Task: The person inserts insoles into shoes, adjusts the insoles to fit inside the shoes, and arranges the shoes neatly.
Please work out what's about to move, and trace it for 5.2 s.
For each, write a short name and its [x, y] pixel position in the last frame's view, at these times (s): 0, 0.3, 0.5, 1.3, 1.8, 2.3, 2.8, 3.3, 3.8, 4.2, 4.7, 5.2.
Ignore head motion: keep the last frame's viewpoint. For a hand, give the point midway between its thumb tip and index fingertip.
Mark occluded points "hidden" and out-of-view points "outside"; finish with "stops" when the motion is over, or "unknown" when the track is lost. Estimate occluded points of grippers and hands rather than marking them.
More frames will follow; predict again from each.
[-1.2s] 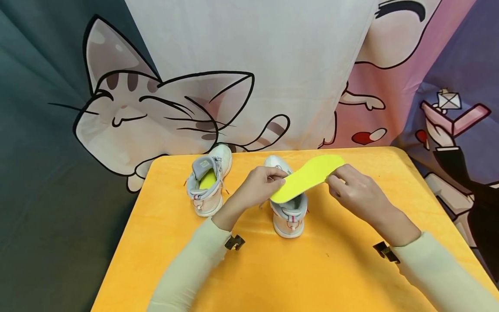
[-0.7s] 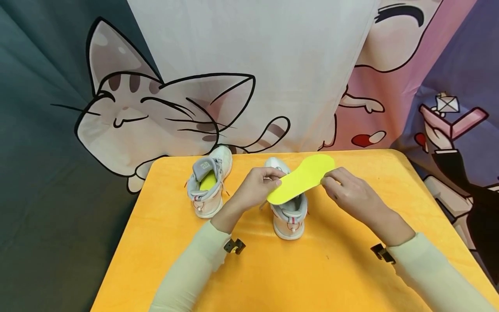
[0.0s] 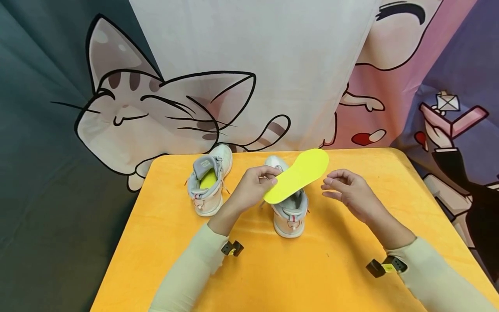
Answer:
neon yellow insole: [297, 176] [300, 175] [302, 176] [301, 185] [296, 199] [298, 196] [303, 183] [296, 178] [309, 169] [313, 179] [320, 190] [327, 180]
white and peach sneaker: [288, 201] [288, 201] [288, 201] [288, 201] [288, 201] [288, 201] [288, 201] [288, 201] [288, 201] [285, 198] [286, 197] [284, 191]
left hand: [280, 178] [283, 179] [287, 181] [279, 164] [276, 160] [273, 165] [276, 169] [275, 173] [272, 164] [286, 174] [287, 182] [278, 177]
right hand: [327, 179] [314, 185] [309, 180] [303, 188] [299, 202] [305, 193] [298, 175] [294, 178] [308, 171] [316, 181] [324, 192] [332, 181]

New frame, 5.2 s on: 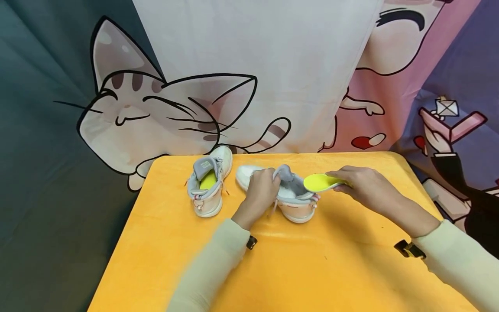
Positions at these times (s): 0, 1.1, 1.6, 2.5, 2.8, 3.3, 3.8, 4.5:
neon yellow insole: [326, 182] [320, 177] [312, 180] [293, 187] [299, 185] [296, 186] [293, 187] [286, 189]
left hand: [278, 178] [270, 188] [262, 189] stops
right hand: [331, 183] [307, 183] [295, 189] [294, 192] [312, 193] [317, 191] [309, 188] [291, 192]

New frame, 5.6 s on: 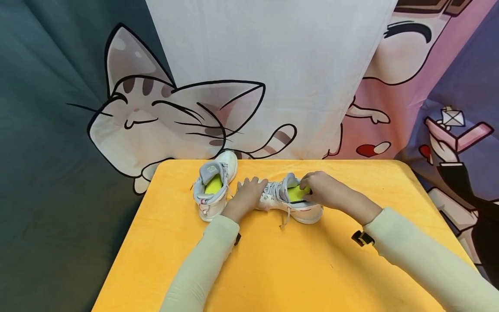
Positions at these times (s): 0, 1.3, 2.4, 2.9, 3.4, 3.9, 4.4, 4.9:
neon yellow insole: [297, 193] [298, 199] [302, 200] [306, 205] [306, 208] hidden hidden hidden
white and peach sneaker: [285, 198] [286, 198] [288, 200] [292, 205] stops
right hand: [303, 196] [313, 195] [319, 205] [323, 210] [303, 219] stops

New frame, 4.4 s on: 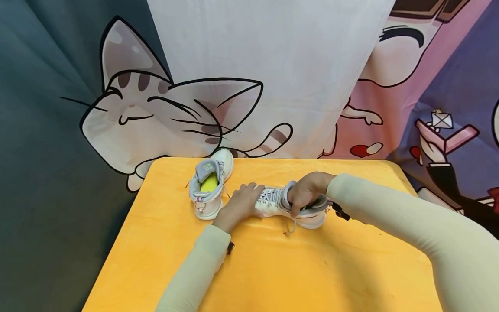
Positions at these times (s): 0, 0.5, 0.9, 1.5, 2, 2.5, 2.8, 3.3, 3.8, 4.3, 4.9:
left hand: [264, 202] [264, 202] [264, 202] [264, 202] [264, 202] [264, 203] [264, 203] [264, 203] [264, 201] [284, 217] [294, 218]
right hand: [294, 215] [296, 217] [302, 212] [302, 220] [299, 219] [301, 212] [293, 214] [292, 215] [300, 202] [310, 178] [303, 188]

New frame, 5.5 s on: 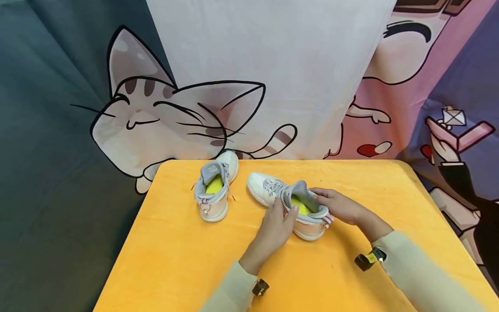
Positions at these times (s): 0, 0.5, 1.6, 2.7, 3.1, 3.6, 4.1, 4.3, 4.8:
neon yellow insole: [301, 206] [291, 202] [282, 204] [282, 206] [279, 205] [278, 205] [273, 205] [273, 205] hidden
left hand: [292, 211] [278, 200] [269, 189] stops
right hand: [309, 195] [303, 201] [299, 213] [299, 201] [299, 202] [277, 201] [284, 217] [285, 217] [281, 216]

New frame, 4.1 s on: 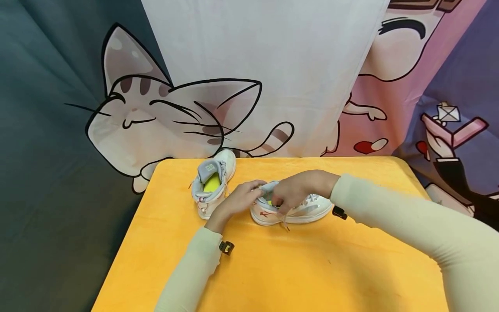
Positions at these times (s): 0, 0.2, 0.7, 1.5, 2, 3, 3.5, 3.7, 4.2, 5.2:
left hand: [266, 186] [265, 186] [266, 186] [265, 187] [265, 186] [266, 186] [266, 185] [266, 186] [268, 180] [267, 198]
right hand: [281, 215] [282, 215] [278, 214] [270, 217] [268, 202] [258, 207] [266, 203] [276, 202] [300, 199] [299, 200]

